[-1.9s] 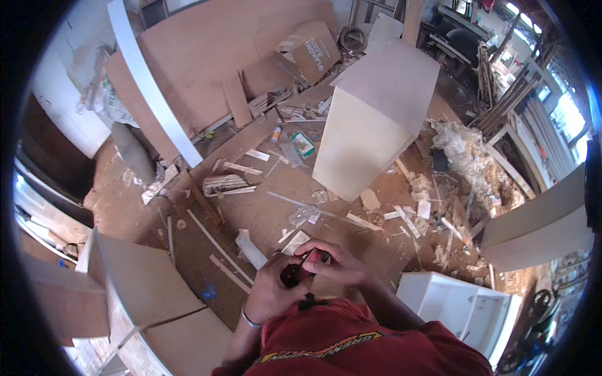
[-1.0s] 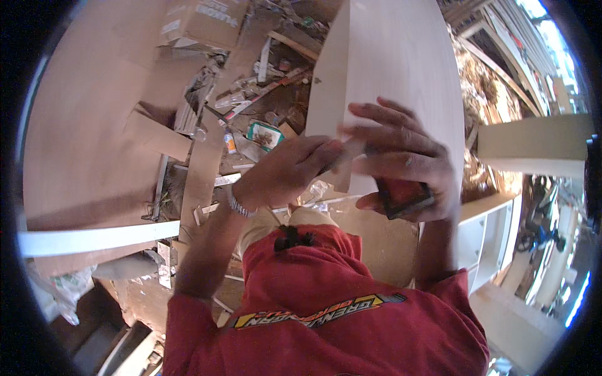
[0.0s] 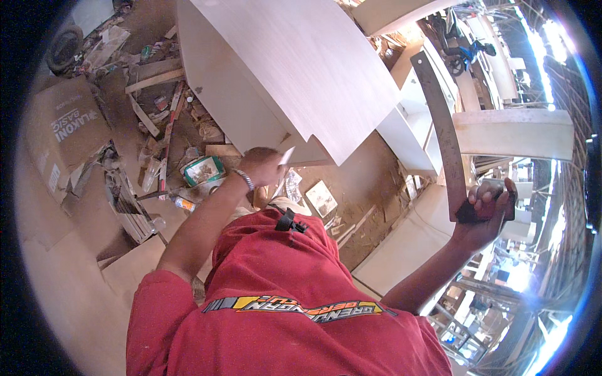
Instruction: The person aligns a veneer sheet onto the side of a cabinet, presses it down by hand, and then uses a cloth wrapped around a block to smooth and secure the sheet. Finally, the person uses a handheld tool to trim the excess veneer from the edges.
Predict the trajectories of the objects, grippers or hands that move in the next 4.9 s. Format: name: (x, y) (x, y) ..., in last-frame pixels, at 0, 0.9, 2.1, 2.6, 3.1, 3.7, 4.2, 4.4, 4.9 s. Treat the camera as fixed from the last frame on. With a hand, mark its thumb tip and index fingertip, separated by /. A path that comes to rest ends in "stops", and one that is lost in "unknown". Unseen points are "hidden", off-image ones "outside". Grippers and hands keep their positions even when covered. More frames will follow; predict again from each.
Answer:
steel try square with red and black handle: (453, 164) (309, 109) (342, 135) (334, 137) (323, 134) (327, 136) (305, 122) (296, 117) (281, 89)
long thin veneer offcut strip: hidden hidden hidden hidden hidden (305, 123) (290, 115) (281, 107) (278, 102)
left hand: (281, 167)/(271, 164) (223, 144)/(206, 133) (358, 183)/(329, 159) (367, 182)/(329, 157) (360, 176)/(331, 159) (303, 127)/(292, 126) (289, 130)/(284, 128) (282, 130)/(279, 125) (267, 126)/(265, 122)
right hand: (508, 196)/(504, 177) (388, 56)/(368, 64) (363, 113)/(350, 130) (342, 116)/(338, 130) (329, 97)/(327, 117) (308, 78)/(310, 98) (287, 65)/(291, 85) (278, 63)/(283, 81) (265, 34)/(271, 57)

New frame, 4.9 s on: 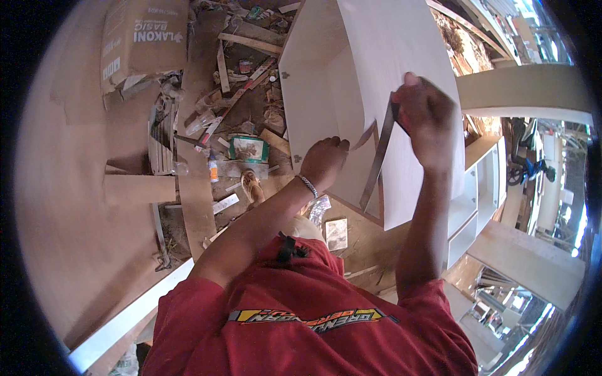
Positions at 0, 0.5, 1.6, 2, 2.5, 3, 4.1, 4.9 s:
steel try square with red and black handle: (383, 141) (377, 104) (365, 33) (359, 19) outside outside outside outside
long thin veneer offcut strip: (361, 140) (354, 126) (339, 112) (333, 105) (324, 102) (325, 96) (331, 30) (325, 28)
left hand: (340, 156)/(340, 151) (329, 139)/(329, 134) (309, 107)/(309, 105) (299, 106)/(299, 104) (288, 97)/(287, 97) (277, 88)/(276, 85) (325, 33)/(319, 37) (307, 35)/(305, 38)
right hand: (399, 79)/(390, 104) (396, 51)/(389, 76) outside/(372, 22) outside/(368, 9) outside outside outside outside

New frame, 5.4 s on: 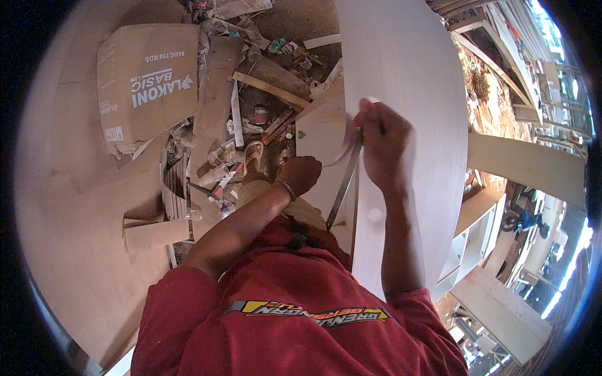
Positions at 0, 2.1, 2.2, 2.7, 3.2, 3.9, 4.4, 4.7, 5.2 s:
steel try square with red and black handle: (352, 164) (373, 107) (359, 112) (361, 104) (364, 91) (370, 71) (365, 61) (366, 57) (358, 50)
long thin veneer offcut strip: (331, 163) (352, 111) (350, 111) (349, 109) (350, 109) (350, 105) (348, 100) (348, 102) (342, 96)
left hand: (315, 171)/(311, 172) (368, 111)/(359, 112) (368, 110)/(359, 111) (360, 112)/(354, 108) (354, 109)/(351, 104) (347, 104)/(345, 100) (340, 104)/(339, 98) (340, 105)/(335, 103) (333, 101)/(335, 95)
right hand: (367, 106)/(363, 125) (395, 57)/(387, 76) (382, 54)/(377, 73) (386, 38)/(384, 63) (398, 28)/(389, 53) (392, 17)/(384, 42) (391, 11)/(384, 32) (389, 1)/(381, 22) outside/(384, 12)

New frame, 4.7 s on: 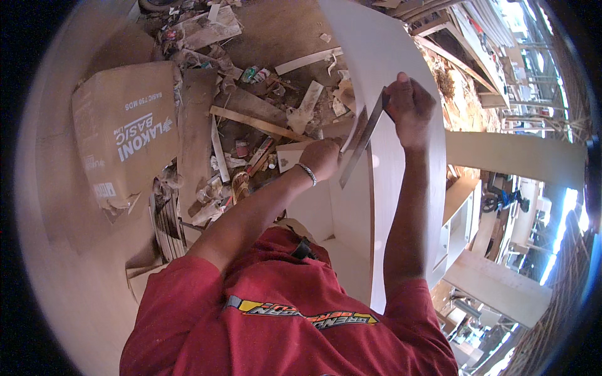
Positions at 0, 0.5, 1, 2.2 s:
steel try square with red and black handle: (369, 130) (360, 120) (382, 117) (404, 128)
long thin veneer offcut strip: (342, 150) (336, 145) (318, 134) hidden
left hand: (336, 155)/(331, 152) (329, 150)/(328, 144) (303, 136)/(301, 131) (368, 124)/(377, 114)
right hand: (392, 75)/(380, 92) (386, 67)/(382, 78) (451, 86)/(439, 96) (420, 171)/(420, 135)

